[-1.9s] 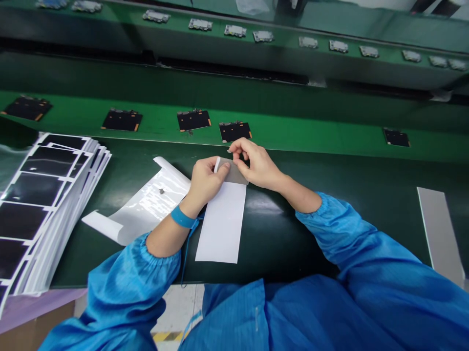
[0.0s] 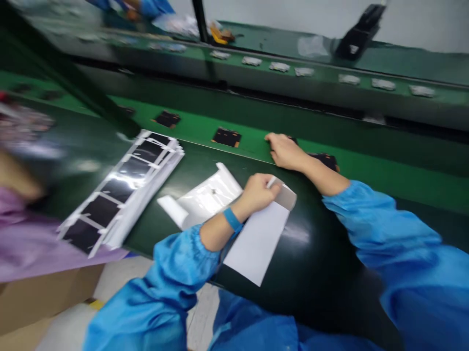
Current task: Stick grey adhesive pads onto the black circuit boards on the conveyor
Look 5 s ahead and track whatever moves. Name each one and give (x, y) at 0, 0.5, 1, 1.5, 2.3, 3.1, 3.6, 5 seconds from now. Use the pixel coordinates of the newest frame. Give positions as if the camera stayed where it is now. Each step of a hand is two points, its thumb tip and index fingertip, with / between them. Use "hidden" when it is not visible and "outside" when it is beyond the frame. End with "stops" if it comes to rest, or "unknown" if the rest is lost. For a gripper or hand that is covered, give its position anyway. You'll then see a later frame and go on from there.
white backing sheet with grey adhesive pads: (262, 230) (262, 234) (259, 242) (260, 243) (262, 241) (265, 219) (266, 222) (255, 229)
left hand: (279, 184)/(274, 193) (285, 191)/(276, 198) (293, 210)/(284, 214) (293, 211)/(284, 214) (293, 205)/(281, 209) (277, 174)/(268, 183) (277, 178)/(268, 188) (275, 184)/(268, 192)

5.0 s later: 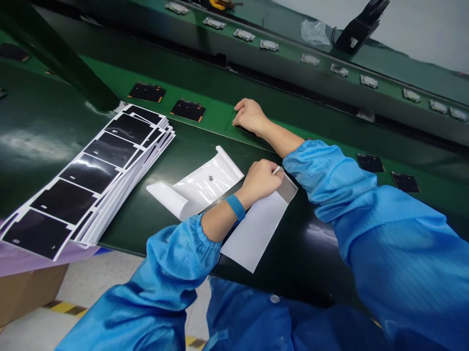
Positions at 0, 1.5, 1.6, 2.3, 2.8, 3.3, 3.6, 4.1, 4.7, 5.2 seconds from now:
white backing sheet with grey adhesive pads: (258, 219) (258, 221) (258, 221) (260, 221) (261, 220) (258, 218) (258, 218) (267, 208) (267, 209) (264, 213)
left hand: (279, 174)/(272, 182) (279, 175)/(275, 182) (279, 175)/(276, 182) (280, 174)/(277, 181) (280, 174)/(280, 176) (280, 173)/(272, 181) (280, 173)/(274, 182) (282, 163)/(274, 173) (280, 167)/(274, 175) (281, 170)/(274, 178)
right hand: (235, 123)/(234, 112) (208, 122)/(210, 123) (208, 125)/(209, 125) (221, 132)/(220, 128) (230, 139)/(225, 131) (238, 136)/(249, 129) (249, 133)/(256, 133) (285, 162)/(283, 165) (288, 168)/(289, 169) (286, 166)/(285, 159)

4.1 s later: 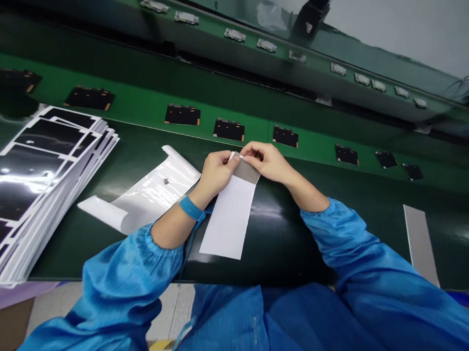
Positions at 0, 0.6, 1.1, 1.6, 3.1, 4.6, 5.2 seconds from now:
white backing sheet with grey adhesive pads: (231, 206) (230, 207) (228, 211) (226, 213) (223, 215) (223, 223) (223, 223)
small grey adhesive pad: hidden hidden (244, 160) (244, 150) hidden hidden hidden
left hand: (240, 158)/(234, 169) (240, 162)/(235, 171) (242, 165)/(235, 174) (243, 167)/(235, 175) (240, 169)/(233, 175) (246, 171)/(245, 155) (250, 170)/(245, 155)
right hand: (244, 157)/(243, 159) (249, 161)/(250, 163) (247, 160)/(245, 153) (245, 148)/(244, 140) (236, 136)/(227, 126) (244, 155)/(246, 159) (247, 152)/(247, 156)

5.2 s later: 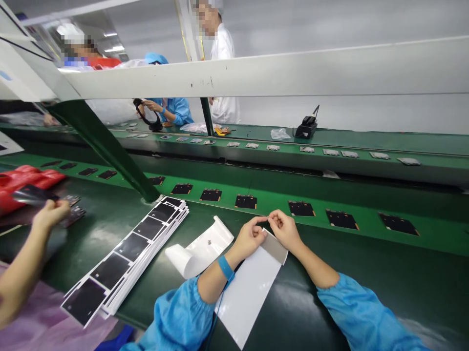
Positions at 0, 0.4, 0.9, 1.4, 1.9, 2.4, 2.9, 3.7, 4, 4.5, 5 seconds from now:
white backing sheet with grey adhesive pads: (251, 286) (255, 281) (257, 285) (256, 287) (255, 288) (261, 274) (259, 268) (251, 270) (251, 271) stops
small grey adhesive pad: hidden hidden hidden hidden hidden hidden hidden hidden hidden (278, 239) (278, 210)
left hand: (271, 234)/(268, 221) (275, 234)/(273, 229) (278, 240)/(279, 236) (279, 241)/(280, 238) (279, 240)/(279, 237) (265, 223)/(259, 219) (272, 229)/(265, 227) (269, 234)/(262, 235) (270, 235)/(261, 237) (271, 237)/(261, 239) (272, 238)/(265, 239)
right hand: (269, 219)/(270, 222) (300, 196)/(303, 200) (257, 207)/(256, 210) (263, 208)/(260, 212) (269, 211)/(267, 212) (274, 233)/(274, 232) (279, 233)/(278, 231) (281, 238)/(282, 240) (282, 238)/(284, 239) (281, 239)/(278, 235) (280, 209)/(277, 204)

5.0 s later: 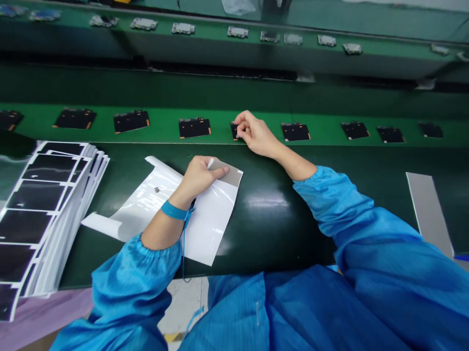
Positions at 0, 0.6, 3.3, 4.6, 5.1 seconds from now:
white backing sheet with grey adhesive pads: (211, 213) (210, 212) (262, 215) (251, 214) (260, 214)
small grey adhesive pad: (237, 136) (247, 139) hidden hidden hidden
left hand: (232, 170)/(225, 173) (231, 170)/(226, 173) (276, 183)/(265, 179) (271, 175)/(262, 180) (271, 172)/(263, 174)
right hand: (241, 134)/(236, 127) (251, 136)/(243, 130) (277, 137)/(282, 134) (283, 140)/(281, 141) unknown

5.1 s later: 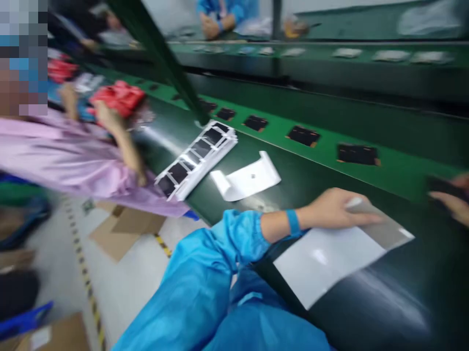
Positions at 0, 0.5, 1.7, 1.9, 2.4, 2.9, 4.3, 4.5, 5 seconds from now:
white backing sheet with grey adhesive pads: (339, 253) (327, 245) (325, 243) (328, 243) (324, 242) (325, 242) (319, 242) (319, 242) (325, 243)
small grey adhesive pad: hidden hidden hidden (380, 212) (406, 179) (425, 188) hidden hidden hidden
left hand: (386, 220)/(366, 216) (378, 217)/(359, 213) (370, 213)/(345, 212) (369, 212)/(344, 210) (375, 215)/(351, 214) (375, 215)/(350, 214) (373, 216)/(351, 215) (372, 215)/(351, 215) (375, 211)/(349, 211)

